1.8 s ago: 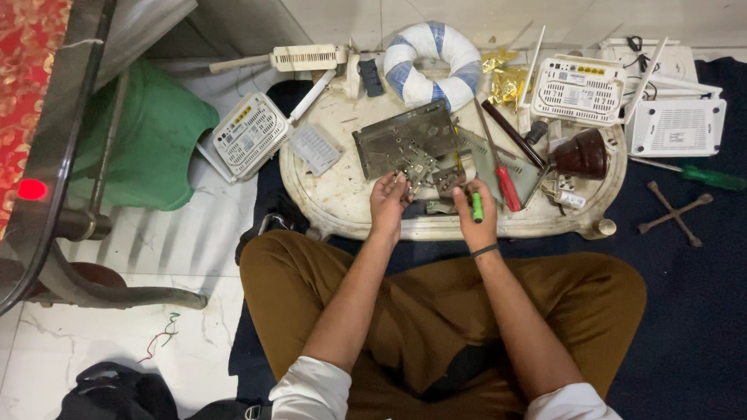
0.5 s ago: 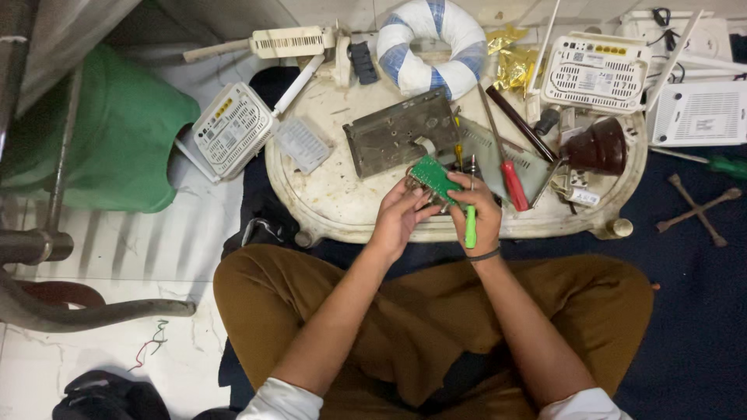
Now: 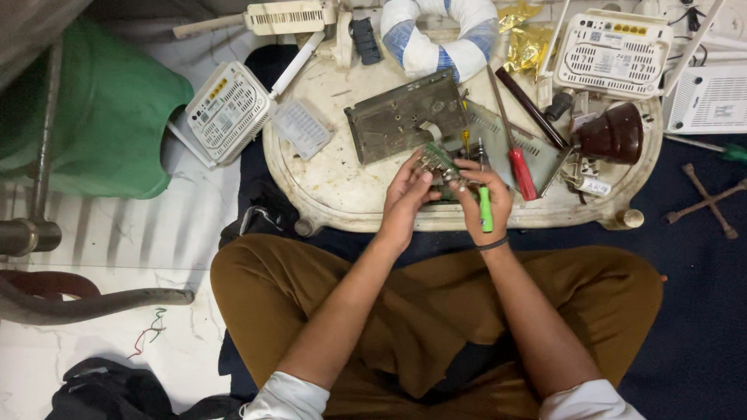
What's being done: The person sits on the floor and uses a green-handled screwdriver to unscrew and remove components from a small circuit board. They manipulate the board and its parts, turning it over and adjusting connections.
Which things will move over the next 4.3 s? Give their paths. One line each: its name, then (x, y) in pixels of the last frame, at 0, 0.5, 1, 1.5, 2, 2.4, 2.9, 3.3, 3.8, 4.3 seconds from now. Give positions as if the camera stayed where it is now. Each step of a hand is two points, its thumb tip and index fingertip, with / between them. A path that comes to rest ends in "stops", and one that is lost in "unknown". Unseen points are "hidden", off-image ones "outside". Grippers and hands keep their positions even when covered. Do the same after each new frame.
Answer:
green-handled screwdriver: (484, 203) (493, 200) (505, 193) (498, 187) (508, 197) (492, 205) stops
small green circuit board: (442, 168) (446, 172) (454, 172) (450, 170) (425, 165) (438, 170) (449, 183) stops
left hand: (426, 177)/(425, 152) (428, 178)/(422, 160) (438, 184)/(425, 156) (451, 193)/(438, 151) (439, 180)/(414, 158) (452, 196)/(427, 153) (442, 187)/(456, 180) (456, 206)/(457, 158) (460, 211)/(456, 157) (453, 209)/(454, 157)
right hand: (453, 185)/(463, 175) (467, 179)/(470, 174) (485, 166)/(473, 168) (475, 167)/(460, 172) (519, 175)/(486, 149) (465, 183)/(460, 174) (463, 179)/(466, 168) stops

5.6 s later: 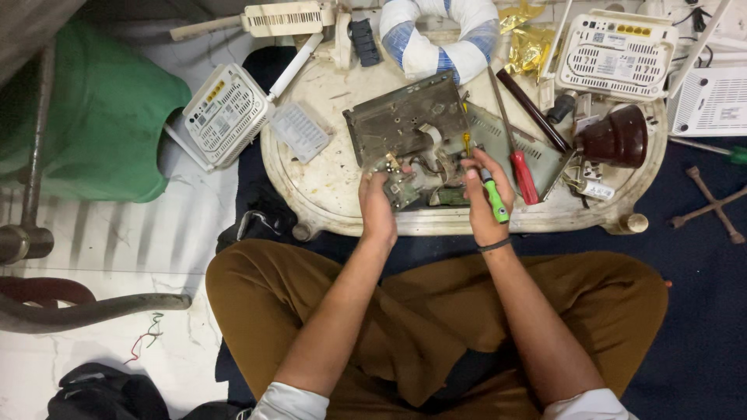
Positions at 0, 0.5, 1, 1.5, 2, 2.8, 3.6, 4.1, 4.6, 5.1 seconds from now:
green-handled screwdriver: (493, 195) (489, 200) (483, 202) (476, 207) (474, 207) (478, 207) (483, 205) (481, 216) (485, 210) (485, 210)
small green circuit board: (396, 182) (409, 183) (413, 186) (409, 187) (410, 190) (411, 189) (421, 188) stops
left hand: (383, 174)/(392, 158) (402, 174)/(414, 162) (407, 181)/(419, 164) (408, 183)/(431, 168) (410, 186)/(441, 174) (404, 184)/(423, 165) (419, 180)/(420, 171) (413, 181)/(421, 174) stops
right hand: (471, 173)/(475, 152) (469, 186)/(459, 161) (465, 194)/(450, 188) (450, 203)/(439, 192) (449, 203)/(441, 192) (448, 204)/(445, 192) (450, 197)/(452, 188) (441, 202)/(445, 192) stops

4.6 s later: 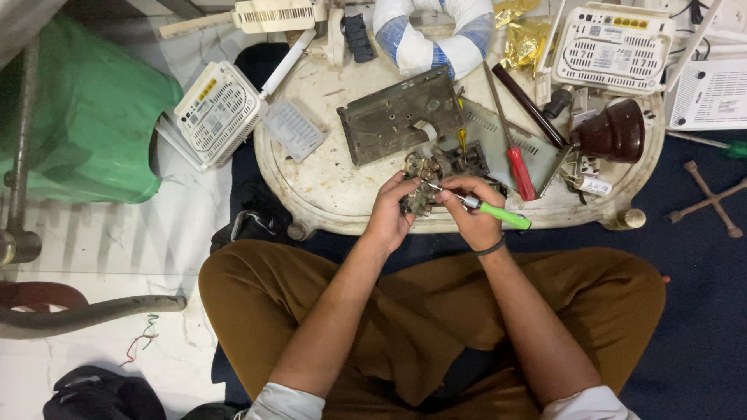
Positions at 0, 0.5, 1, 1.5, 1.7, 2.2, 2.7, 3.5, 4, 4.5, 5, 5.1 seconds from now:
green-handled screwdriver: (483, 208) (483, 208) (479, 208) (483, 196) (484, 194) (483, 197) (473, 212) (459, 219) (458, 217) (460, 217) (463, 219) (457, 221)
left hand: (414, 181)/(419, 174) (415, 182)/(421, 176) (416, 180)/(418, 166) (417, 184)/(422, 174) (417, 186)/(424, 177) (413, 185)/(419, 182) (405, 179)/(411, 161) (413, 193)/(418, 167) (414, 192)/(418, 170) (413, 191)/(416, 172) (405, 186)/(407, 164) (406, 186)/(407, 163)
right hand: (444, 194)/(447, 188) (442, 195)/(447, 189) (436, 194)/(442, 187) (444, 193)/(444, 190) (446, 194)/(445, 193) (447, 195)/(445, 193) (435, 194)/(441, 188) (432, 191)/(438, 187) (433, 192)/(437, 188) (428, 193)/(434, 190) (426, 197)/(431, 191) (424, 199)/(429, 193)

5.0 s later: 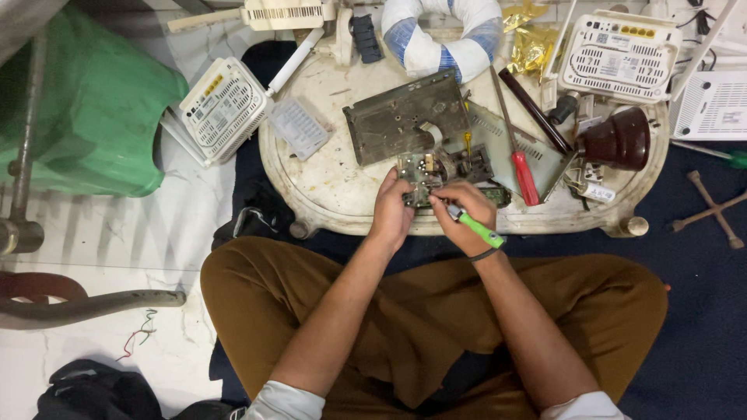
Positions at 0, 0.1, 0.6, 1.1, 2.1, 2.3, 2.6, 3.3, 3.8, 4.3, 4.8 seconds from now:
green-handled screwdriver: (468, 220) (462, 222) (459, 223) (461, 222) (459, 222) (460, 223) (460, 226) (458, 223) (458, 223) (453, 226) (462, 215)

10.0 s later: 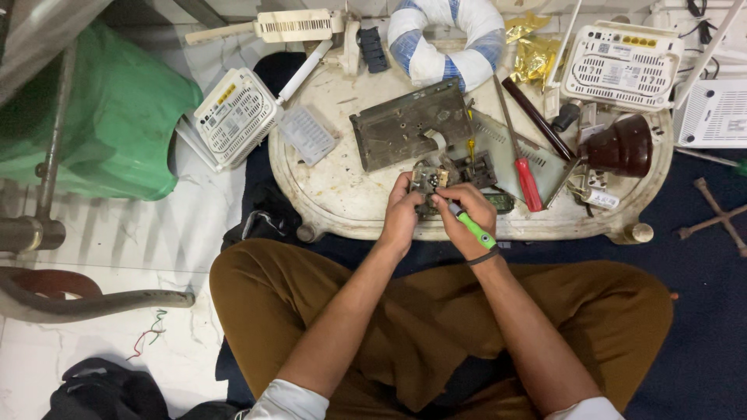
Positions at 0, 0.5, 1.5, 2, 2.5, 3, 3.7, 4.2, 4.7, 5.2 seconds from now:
green-handled screwdriver: (467, 220) (462, 225) (471, 223) (480, 211) (466, 216) (467, 218) (481, 210) (474, 211) (479, 207) (469, 214)
right hand: (435, 197)/(440, 191) (432, 199)/(437, 191) (437, 197)/(443, 186) (443, 191)/(449, 179) (440, 195)/(439, 183) (443, 193)/(445, 183) (451, 190)/(449, 183) (446, 191)/(446, 184) (450, 191)/(450, 185) (443, 192)/(445, 185)

